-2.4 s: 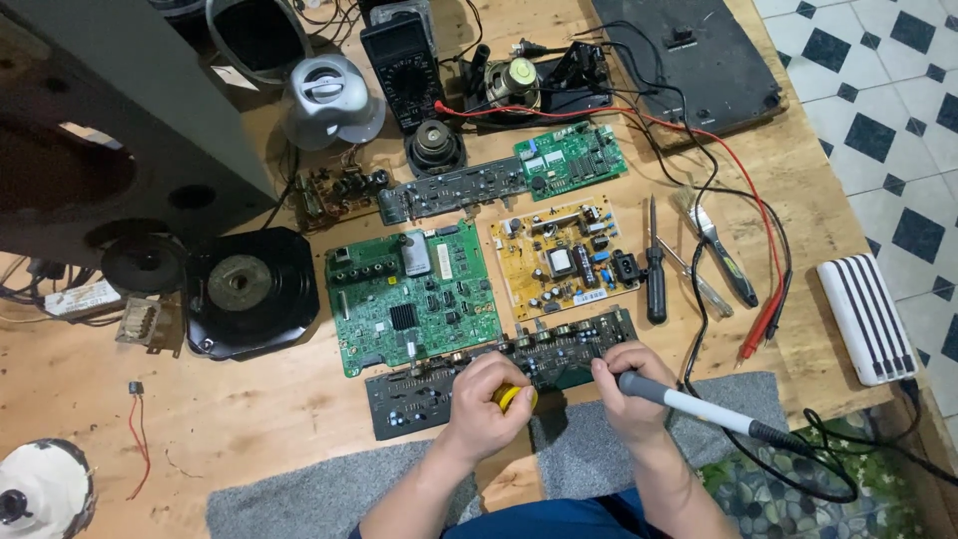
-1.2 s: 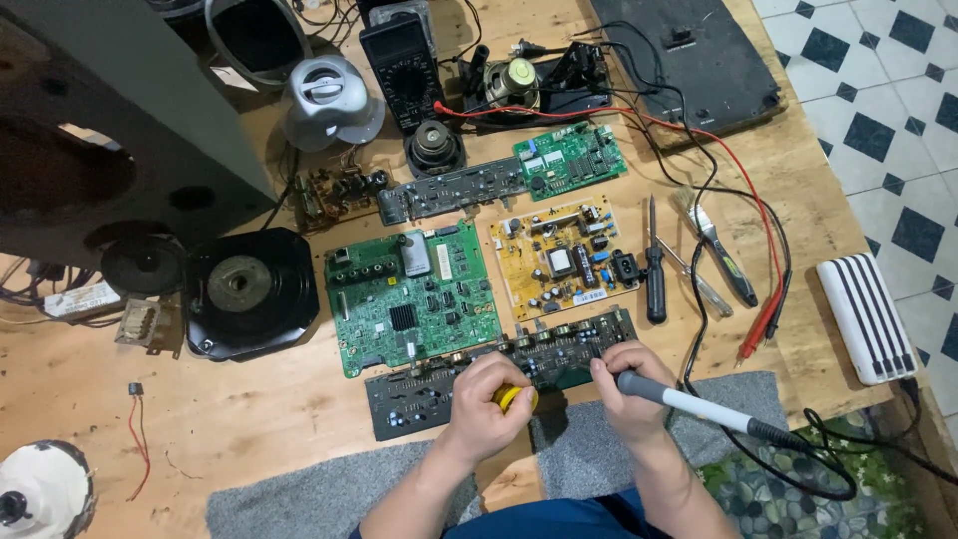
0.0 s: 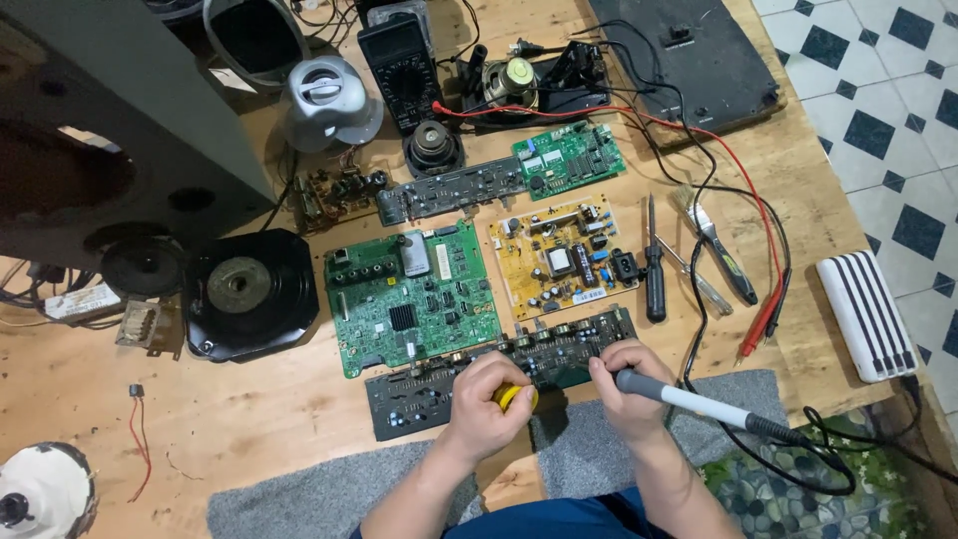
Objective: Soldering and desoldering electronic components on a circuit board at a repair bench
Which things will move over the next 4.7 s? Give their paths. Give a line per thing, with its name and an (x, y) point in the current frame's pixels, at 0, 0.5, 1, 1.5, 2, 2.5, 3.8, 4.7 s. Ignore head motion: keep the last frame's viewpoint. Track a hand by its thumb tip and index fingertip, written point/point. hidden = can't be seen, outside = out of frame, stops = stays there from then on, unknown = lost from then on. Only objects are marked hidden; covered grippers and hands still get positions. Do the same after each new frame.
gray and white soldering iron: (671, 397) (670, 396) (673, 397) (672, 397) (669, 395) (666, 397) (663, 425) (650, 445)
right hand: (593, 357)/(606, 370) (593, 357)/(606, 370) (596, 357)/(608, 370) (596, 357)/(606, 370) (592, 358)/(604, 371) (591, 358)/(604, 370) (588, 376)/(601, 383) (585, 389)/(597, 390)

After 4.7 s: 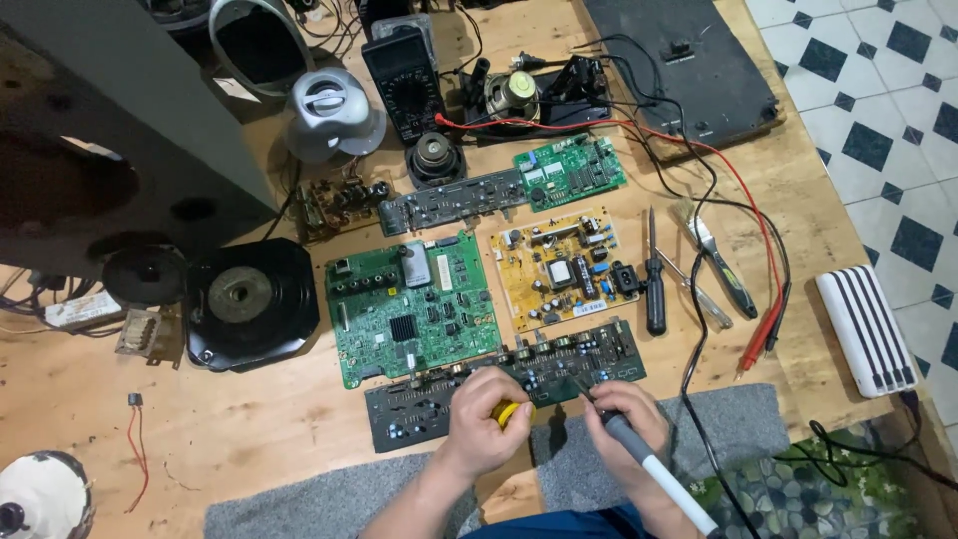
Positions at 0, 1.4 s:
gray and white soldering iron: (648, 463) (659, 444)

